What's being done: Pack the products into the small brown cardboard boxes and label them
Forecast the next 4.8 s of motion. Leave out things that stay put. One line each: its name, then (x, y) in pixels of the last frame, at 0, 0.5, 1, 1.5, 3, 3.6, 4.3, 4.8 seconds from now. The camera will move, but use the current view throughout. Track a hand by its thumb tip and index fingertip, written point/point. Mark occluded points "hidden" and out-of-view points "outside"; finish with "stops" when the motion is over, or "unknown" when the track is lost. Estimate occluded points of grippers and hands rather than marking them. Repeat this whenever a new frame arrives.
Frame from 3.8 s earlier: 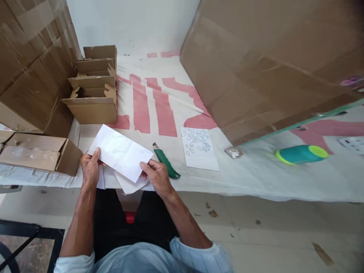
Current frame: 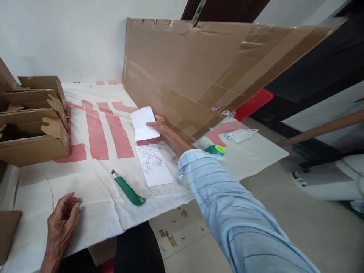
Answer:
white folded paper: hidden (141, 123) (141, 132) stops
small brown cardboard box: (8, 231) (8, 231) (8, 231) (8, 231) outside (52, 229) (71, 235) (79, 231)
left hand: (78, 204)/(74, 195) (78, 203)/(74, 194) (79, 202)/(74, 192) (77, 226)/(78, 216) outside outside outside/(23, 243) outside/(19, 259)

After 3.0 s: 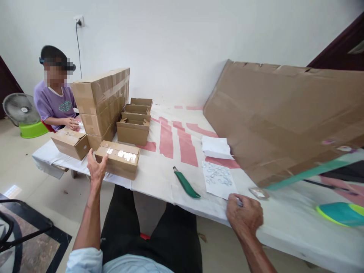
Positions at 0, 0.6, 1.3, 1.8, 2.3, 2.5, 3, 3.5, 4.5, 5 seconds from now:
small brown cardboard box: (118, 160) (138, 164) (148, 171) (154, 171) (150, 169) (150, 169) (141, 173) stops
green utility knife: (187, 184) (187, 184) (187, 184) (187, 184) (187, 184) (187, 184) (187, 184) (187, 183) (143, 158) (134, 157)
left hand: (107, 155)/(96, 149) (122, 170)/(116, 159) (134, 186)/(126, 161) (140, 188)/(131, 161) (140, 184)/(131, 162) (139, 183)/(131, 164) (128, 182)/(120, 161) (127, 181)/(120, 166) (126, 176)/(123, 164) (124, 174)/(122, 162)
right hand: (229, 196)/(232, 199) (190, 172)/(189, 169) (169, 167)/(169, 163) (180, 167)/(179, 165) (177, 168)/(176, 166) (177, 168)/(176, 166) (166, 171)/(166, 167) (180, 186)/(186, 185) (138, 158)/(141, 162) (134, 157)/(139, 158)

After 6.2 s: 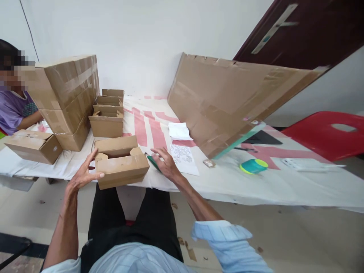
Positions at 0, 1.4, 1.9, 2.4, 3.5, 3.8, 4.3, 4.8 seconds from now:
small brown cardboard box: (121, 165) (122, 165) (122, 165) (123, 167) (129, 163) stops
green utility knife: (153, 162) hidden (162, 168) stops
pack of wet wipes: hidden (124, 166) hidden hidden (117, 121) (119, 110) (122, 127) (124, 107)
left hand: (104, 173)/(98, 148) (110, 171)/(100, 148) (94, 164)/(91, 151) (110, 188)/(98, 155) (106, 130)/(99, 114) (110, 117)/(108, 111) (112, 131)/(113, 132) (108, 113)/(111, 111)
right hand: (150, 156)/(147, 152) (139, 164)/(140, 163) unknown

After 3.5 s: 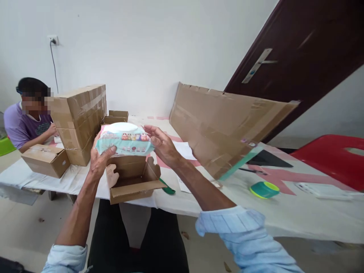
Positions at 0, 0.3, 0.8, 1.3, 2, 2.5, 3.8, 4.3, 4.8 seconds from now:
pack of wet wipes: (125, 140) (126, 130) (129, 144) (131, 127) (132, 118) (115, 141) (120, 137) (120, 136) (125, 134)
left hand: (116, 147)/(110, 133) (119, 135)/(117, 130) (120, 147)/(120, 148) (117, 132)/(120, 130) (120, 126)/(118, 114) (109, 143)/(106, 138) (117, 139)/(111, 134) (115, 138)/(110, 133) (105, 173)/(103, 156)
right hand: (147, 138)/(140, 129) (138, 130)/(132, 131) (135, 142)/(135, 148) (147, 126)/(138, 128) (148, 120)/(139, 112) (137, 138)/(133, 138) (164, 165)/(161, 167) (163, 168)/(161, 168) (162, 169)/(160, 169)

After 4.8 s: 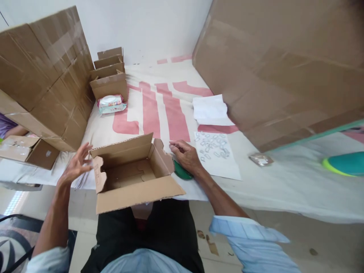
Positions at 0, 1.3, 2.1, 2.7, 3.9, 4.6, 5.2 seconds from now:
small brown cardboard box: (134, 174) (102, 107) (104, 96) (102, 102) (106, 103) stops
left hand: (93, 166)/(89, 142) (95, 130)/(93, 133) (116, 115)/(112, 113) (118, 99)/(113, 98) (121, 126)/(115, 124) (125, 124)/(119, 124) (114, 131)/(114, 129)
right hand: (170, 146)/(167, 145) (169, 143)/(166, 143) (171, 142)/(166, 142) (131, 170)/(125, 164) (81, 197)/(93, 191) (90, 198)/(100, 197) (135, 191)/(132, 191)

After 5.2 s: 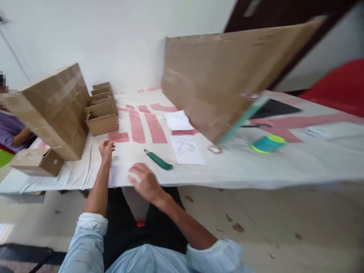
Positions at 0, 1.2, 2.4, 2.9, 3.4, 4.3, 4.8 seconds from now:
small taped brown cardboard box: (37, 162) (37, 162) (37, 162) (42, 166) (46, 166) (52, 167) (50, 165)
left hand: (112, 139)/(113, 138) (106, 191)/(105, 185) (64, 187)/(56, 182) (47, 171)/(38, 166) unknown
right hand: (131, 177)/(129, 177) (159, 167)/(160, 163) stops

